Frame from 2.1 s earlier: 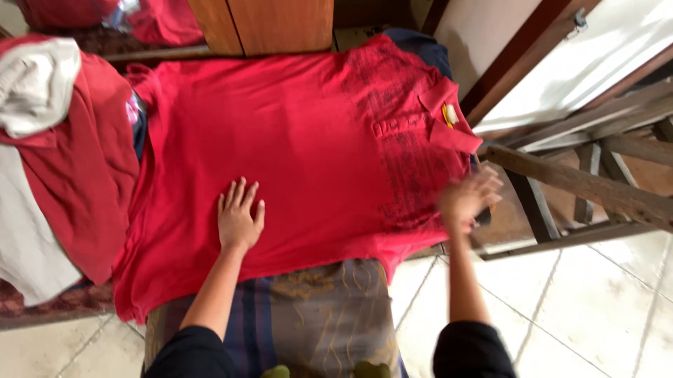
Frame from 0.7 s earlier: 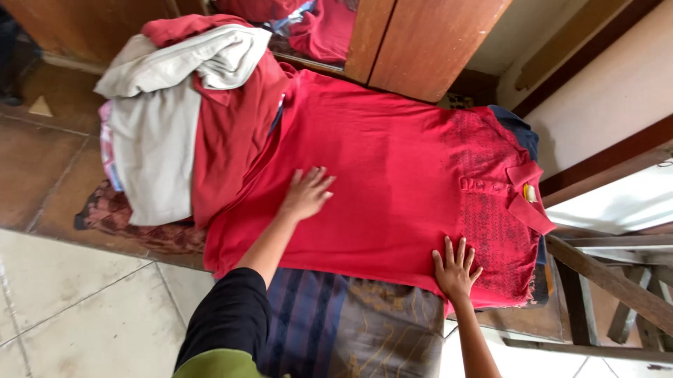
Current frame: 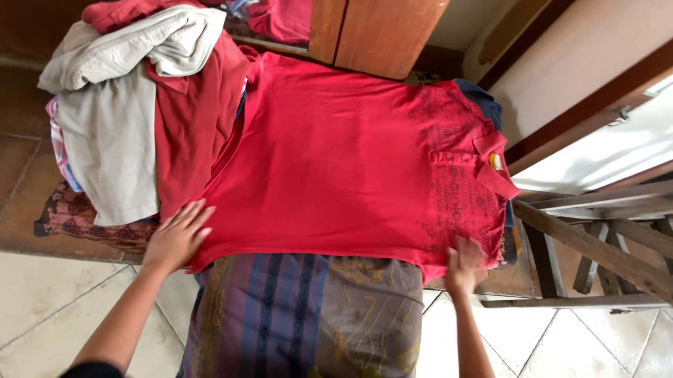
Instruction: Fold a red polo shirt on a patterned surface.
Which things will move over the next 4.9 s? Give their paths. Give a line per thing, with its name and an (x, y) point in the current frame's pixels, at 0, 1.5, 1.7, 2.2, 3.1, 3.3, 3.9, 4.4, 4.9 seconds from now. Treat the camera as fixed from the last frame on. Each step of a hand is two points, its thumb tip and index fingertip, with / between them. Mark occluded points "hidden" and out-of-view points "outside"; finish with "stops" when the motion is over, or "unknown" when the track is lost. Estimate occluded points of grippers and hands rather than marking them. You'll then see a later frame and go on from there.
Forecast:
red polo shirt: (347, 168) (345, 163) (355, 158) (358, 145) (361, 132) (363, 136) (361, 131) (354, 135) (361, 136)
left hand: (212, 227)/(212, 202) (175, 242)/(188, 228) (178, 215)/(188, 201) (191, 134)/(192, 134) (242, 156)/(232, 144) (260, 148)/(258, 125) (270, 113)/(280, 107) (240, 171)/(223, 175) (241, 160)/(236, 160)
right hand: (451, 249)/(467, 238) (445, 301)/(437, 300) (512, 298)/(503, 295) (593, 175)/(583, 177) (488, 189)/(496, 192) (484, 187)/(496, 188) (505, 160)/(510, 162) (516, 218)/(513, 212) (500, 202)/(510, 208)

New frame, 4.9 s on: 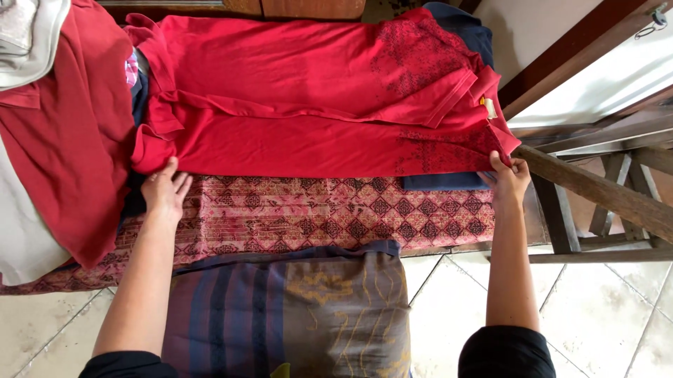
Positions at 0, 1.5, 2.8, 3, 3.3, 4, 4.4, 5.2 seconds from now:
red polo shirt: (316, 103) (353, 155) (363, 155) (366, 157) (361, 159) (356, 158) (350, 154) (334, 159)
left hand: (177, 160)/(173, 162) (180, 250)/(171, 239) (201, 226)/(183, 219) (170, 214)/(165, 214) (135, 217)/(128, 216) (186, 260)/(168, 236) (189, 247)/(168, 231) (169, 237)/(155, 233)
right hand: (492, 153)/(505, 158) (546, 225)/(561, 221) (231, 202)/(234, 198) (232, 203)/(232, 203) (231, 203)/(230, 201) (212, 206)/(227, 200) (209, 198)/(210, 171) (234, 178)/(233, 164)

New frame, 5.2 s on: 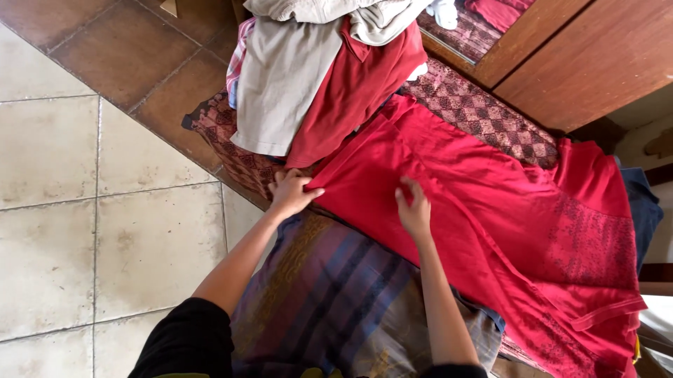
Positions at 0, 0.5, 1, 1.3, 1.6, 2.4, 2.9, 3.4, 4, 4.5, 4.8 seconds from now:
left hand: (324, 195)/(310, 183) (309, 192)/(298, 185) (355, 191)/(346, 181) (409, 232)/(410, 196) (409, 232)/(408, 196) (398, 117)/(383, 117) (386, 101)/(383, 100) (393, 145)/(391, 124) (423, 210)/(429, 186) stops
right hand: (400, 189)/(405, 179) (386, 236)/(398, 208) (515, 280)/(516, 267) (507, 276)/(517, 267) (471, 263)/(469, 260) (478, 244)/(487, 225) (479, 245)/(487, 226) (476, 246)/(485, 228) (475, 286)/(478, 268) (523, 343)/(535, 331) outside

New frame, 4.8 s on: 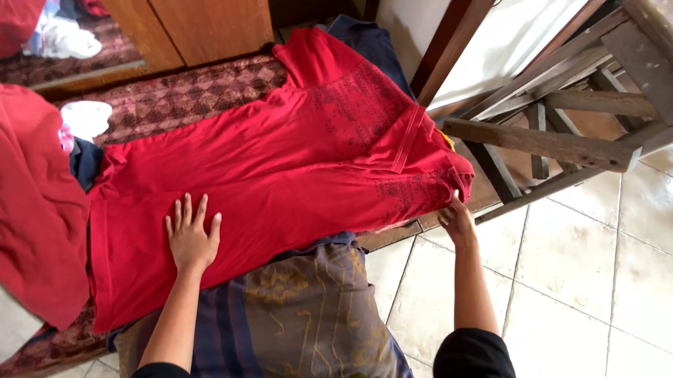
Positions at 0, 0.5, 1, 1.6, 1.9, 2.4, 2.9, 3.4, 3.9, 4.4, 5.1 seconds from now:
red polo shirt: (289, 173) (287, 172) (281, 171) (271, 179) (268, 176) (264, 175) (264, 175) (256, 178) (250, 194) (250, 188) (272, 175)
left hand: (219, 215)/(204, 193) (217, 218)/(202, 197) (219, 195)/(213, 177) (147, 243)/(138, 228) (128, 223)/(112, 217) (144, 284)/(125, 261) (257, 236)/(248, 211) (119, 301)/(87, 314) (119, 309)/(110, 316) (133, 289)/(96, 293) (160, 276)/(159, 262)
right hand: (457, 194)/(460, 200) (465, 185)/(485, 184) (405, 142)/(388, 120) (407, 135)/(400, 121) (395, 110)/(389, 104) (401, 202)/(400, 189) (313, 208)/(307, 187) (343, 188)/(346, 164) (249, 233)/(239, 212) (243, 233)/(233, 214) (243, 234)/(233, 215)

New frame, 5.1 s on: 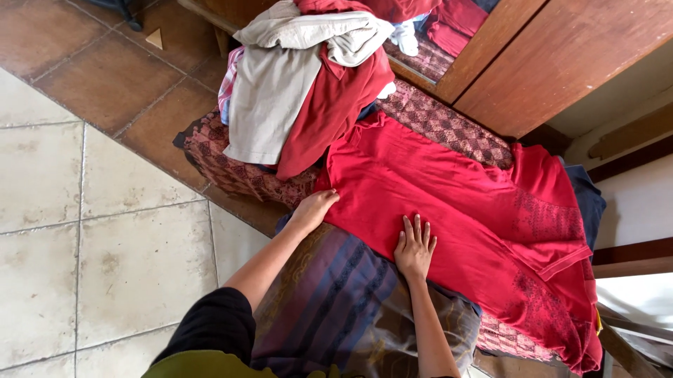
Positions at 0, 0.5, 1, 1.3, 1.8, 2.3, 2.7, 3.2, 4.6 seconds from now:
left hand: (328, 202)/(337, 194) (312, 183)/(308, 187) (344, 192)/(343, 174) (364, 198)/(366, 175) (329, 178)/(332, 155) (329, 179)/(331, 156) (330, 179)/(333, 157) (332, 177)/(334, 155) (336, 178)/(341, 156)
right hand: (401, 233)/(406, 215) (402, 232)/(407, 215) (402, 231)/(407, 215) (403, 231)/(408, 214) (347, 182)/(349, 164) (341, 174)/(352, 157) (349, 204)/(350, 184) (375, 209)/(387, 191) (532, 348)/(551, 348)

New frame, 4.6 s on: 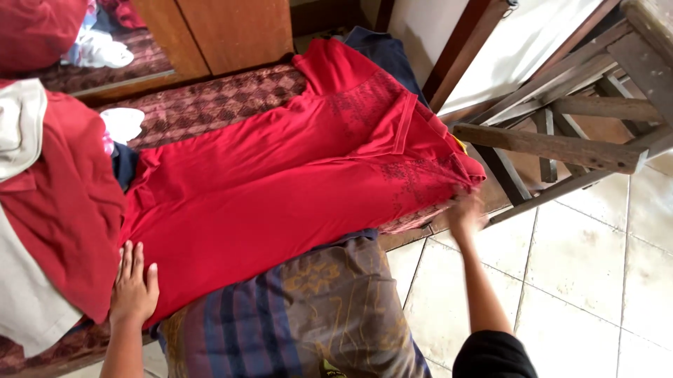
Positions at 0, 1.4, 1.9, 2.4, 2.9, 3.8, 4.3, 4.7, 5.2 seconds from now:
left hand: (154, 264)/(138, 240) (259, 225)/(249, 203) (258, 227)/(249, 205) (258, 230)/(249, 206) (258, 225)/(248, 209) (380, 121)/(381, 112) (379, 123)/(378, 114) (372, 149)/(377, 143) (359, 197)/(358, 178)
right hand: (444, 206)/(454, 194) (387, 196)/(379, 180) (434, 182)/(435, 165) (412, 139)/(419, 140) (384, 116)/(391, 110) (425, 162)/(439, 151) (408, 126)/(392, 141) (425, 141)/(429, 135) (413, 152)/(428, 160)

